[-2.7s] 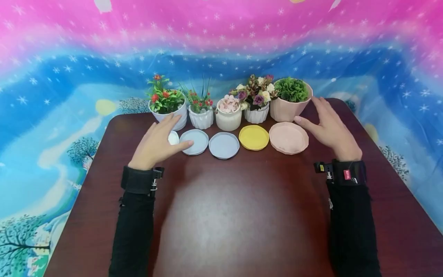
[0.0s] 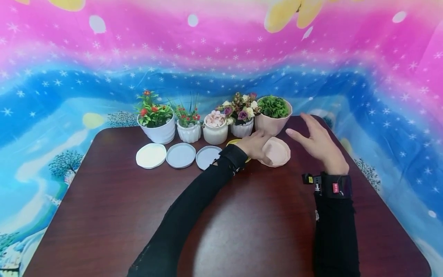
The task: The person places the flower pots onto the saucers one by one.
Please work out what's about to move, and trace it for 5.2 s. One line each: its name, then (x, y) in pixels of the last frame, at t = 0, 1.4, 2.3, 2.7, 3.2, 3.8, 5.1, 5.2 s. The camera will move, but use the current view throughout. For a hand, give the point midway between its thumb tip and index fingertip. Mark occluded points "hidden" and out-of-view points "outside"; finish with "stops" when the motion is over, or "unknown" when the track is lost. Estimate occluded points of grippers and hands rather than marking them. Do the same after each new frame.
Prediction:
pink saucer: (273, 152) (273, 153) (280, 170) (277, 189) (283, 196) (286, 200) stops
left hand: (275, 149) (275, 152) (278, 170) (276, 188) (280, 198) (283, 199) stops

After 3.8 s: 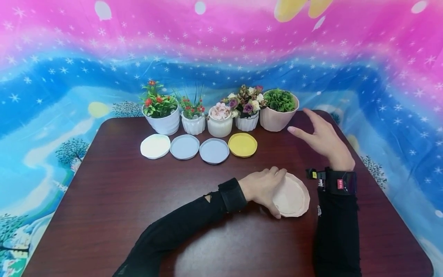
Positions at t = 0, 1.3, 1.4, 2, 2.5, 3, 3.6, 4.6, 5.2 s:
pink pot with green plant: (278, 110) (278, 110) (278, 110) (278, 110) (278, 110) (276, 111) (277, 111) (286, 114) (289, 122)

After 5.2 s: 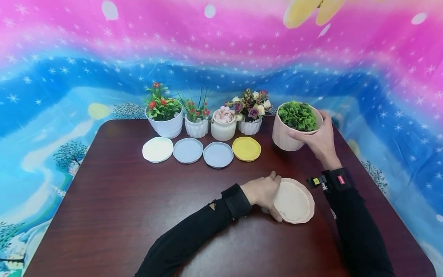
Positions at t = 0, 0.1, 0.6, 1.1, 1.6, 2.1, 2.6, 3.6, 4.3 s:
pink pot with green plant: (296, 126) (296, 129) (299, 135) (305, 145) (307, 153) (308, 160) (309, 163) (308, 176) (307, 183)
right hand: (307, 119) (307, 121) (312, 128) (320, 141) (321, 150) (321, 158) (323, 164) (324, 178) (322, 185)

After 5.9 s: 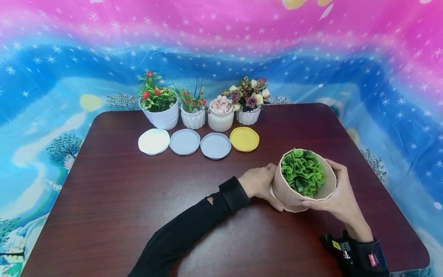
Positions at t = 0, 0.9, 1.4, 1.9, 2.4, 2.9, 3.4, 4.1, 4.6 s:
pink saucer: (290, 192) (292, 181) (295, 175) (309, 179) stops
pink pot with green plant: (302, 178) (304, 166) (307, 159) (316, 161) stops
left hand: (283, 190) (278, 177) (280, 181) (282, 185) (282, 183) (266, 158) (251, 140) stops
right hand: (317, 181) (320, 167) (324, 160) (338, 152) (322, 102) (317, 90) (324, 90) (315, 94) (315, 94)

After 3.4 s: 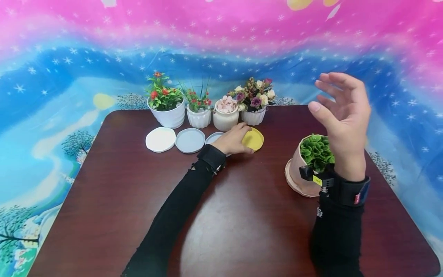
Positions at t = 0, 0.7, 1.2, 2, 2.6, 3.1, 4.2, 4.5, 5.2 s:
yellow saucer: (250, 139) (251, 139) (253, 141) (259, 166) (261, 189) (263, 198) stops
left hand: (255, 140) (255, 139) (257, 140) (262, 169) (264, 192) (266, 202) (257, 197) stops
right hand: (325, 89) (316, 93) (316, 93) (316, 92) (310, 92) (305, 93) (259, 114) (260, 112) (257, 100)

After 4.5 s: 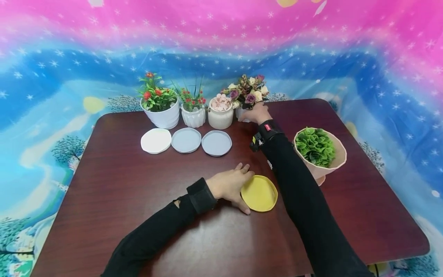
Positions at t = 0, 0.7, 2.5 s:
right hand: (254, 109) (250, 97) (257, 95)

